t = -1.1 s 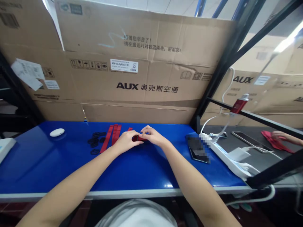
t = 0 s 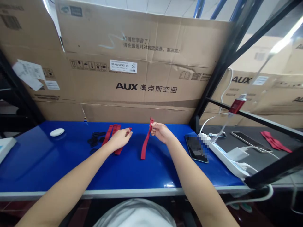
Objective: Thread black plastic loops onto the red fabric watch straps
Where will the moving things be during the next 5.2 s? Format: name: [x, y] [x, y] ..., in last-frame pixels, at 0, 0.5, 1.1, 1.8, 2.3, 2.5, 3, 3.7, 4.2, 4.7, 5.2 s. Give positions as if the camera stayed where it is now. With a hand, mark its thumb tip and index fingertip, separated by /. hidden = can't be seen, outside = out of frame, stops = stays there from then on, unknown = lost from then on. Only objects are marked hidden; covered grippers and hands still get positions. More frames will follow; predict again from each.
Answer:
red fabric watch strap: [147, 140] [145, 140] [157, 136] [150, 138] [142, 136] [142, 135] [139, 135] [149, 134] [139, 137] [140, 135] [141, 135]
black plastic loop: hidden hidden [135, 140] [134, 134] [138, 135] [137, 133] [138, 137] hidden hidden hidden hidden
black plastic buckle loop: hidden hidden hidden hidden hidden hidden hidden [126, 139] [133, 134] [135, 134] [137, 134]
left hand: [132, 132]/[130, 137] [125, 135]/[130, 133] [130, 139]/[137, 135] [136, 134]/[137, 134] [140, 134]/[140, 130] [139, 133]/[139, 129] [139, 136]/[138, 132] [129, 144]/[128, 140] [136, 133]/[133, 131] stops
right hand: [150, 124]/[152, 127] [151, 131]/[153, 129] [165, 134]/[167, 129] [145, 138]/[145, 138] [142, 135]/[144, 135] [143, 134]/[144, 134] [140, 134]/[141, 134] [146, 127]/[148, 128] [139, 136]/[140, 136] [140, 134]/[141, 134] [139, 132]/[141, 133]

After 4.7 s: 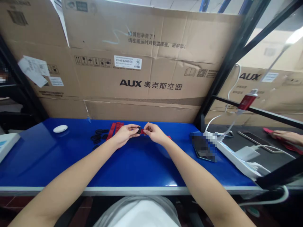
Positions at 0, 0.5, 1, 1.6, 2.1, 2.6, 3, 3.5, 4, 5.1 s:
black plastic buckle loop: [139, 131] [141, 131] [141, 132] [140, 135] [141, 133] [134, 128] [136, 127] [140, 129] hidden hidden
left hand: [140, 130]/[139, 127] [140, 130]/[139, 128] [142, 133]/[142, 130] [138, 135]/[141, 131] [142, 132]/[141, 128] [135, 129]/[134, 126] [137, 124]/[134, 126] [141, 126]/[140, 126] [142, 129]/[141, 128] [143, 132]/[137, 126]
right hand: [144, 131]/[145, 131] [144, 129]/[145, 129] [145, 130]/[145, 127] [144, 134]/[145, 135] [142, 128]/[145, 127] [150, 135]/[152, 134] [146, 127]/[143, 127] [143, 128]/[145, 126] [141, 131]/[144, 132] [141, 134]/[141, 125]

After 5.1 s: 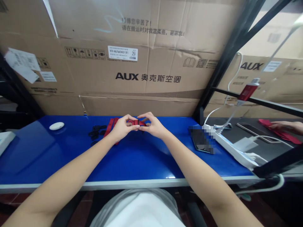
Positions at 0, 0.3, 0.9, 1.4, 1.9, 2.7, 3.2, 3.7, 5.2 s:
red fabric watch strap: [138, 124] [139, 123] [139, 126] [142, 132] [139, 128] stops
red fabric watch strap: [118, 139] [118, 139] [118, 139] [118, 139] [121, 124] [114, 130] stops
left hand: [140, 127]/[135, 121] [139, 128]/[134, 122] [137, 125]/[134, 123] [141, 139]/[141, 138] [131, 132]/[132, 125] [142, 135]/[143, 129] [140, 132]/[141, 126] [138, 131]/[136, 125] [138, 131]/[136, 124]
right hand: [139, 128]/[138, 119] [139, 128]/[138, 121] [139, 130]/[138, 126] [145, 132]/[144, 127] [141, 135]/[138, 130] [148, 132]/[147, 126] [145, 131]/[146, 124] [145, 130]/[147, 123] unknown

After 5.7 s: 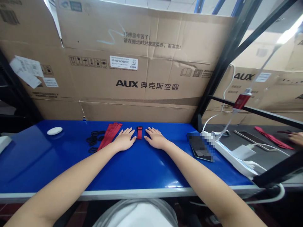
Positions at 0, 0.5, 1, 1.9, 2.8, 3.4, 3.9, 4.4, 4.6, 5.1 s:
red fabric watch strap: [140, 134] [140, 134] [140, 134] [160, 126] stops
red fabric watch strap: [113, 135] [113, 135] hidden hidden [143, 144] [151, 144] [152, 141] [143, 139] [142, 139] [139, 138]
black plastic buckle loop: [140, 127] [140, 127] [140, 127] [159, 123] stops
black plastic loop: hidden hidden hidden hidden hidden hidden [102, 130] [138, 136] [138, 136] [138, 139]
left hand: [137, 136]/[135, 130] [136, 136]/[134, 130] [131, 134]/[126, 127] [113, 132]/[112, 130] [117, 127]/[116, 128] [96, 132]/[95, 130] [105, 133]/[101, 132] [138, 135]/[137, 134] [139, 135]/[138, 135] [141, 137]/[140, 135]

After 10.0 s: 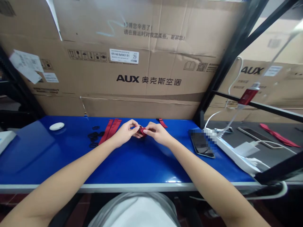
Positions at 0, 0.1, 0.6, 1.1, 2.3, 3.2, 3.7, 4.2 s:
red fabric watch strap: [142, 131] [143, 132] [143, 135] [144, 137] [143, 131] [146, 130] [143, 134] [140, 131]
black plastic loop: hidden hidden hidden hidden hidden hidden [147, 134] [140, 127]
black plastic buckle loop: [140, 129] [141, 130] hidden hidden hidden hidden [152, 134] [140, 125]
left hand: [142, 127]/[138, 127] [142, 128]/[139, 127] [145, 133]/[144, 130] [145, 136]/[145, 132] [146, 136]/[146, 128] [145, 131]/[141, 128] [139, 135]/[138, 133] [141, 136]/[142, 136]
right hand: [143, 131]/[145, 134] [143, 131]/[145, 135] [143, 134]/[146, 136] [146, 137]/[147, 137] [145, 132]/[146, 133] [144, 134]/[142, 127] [147, 139]/[145, 132] [144, 135]/[146, 127]

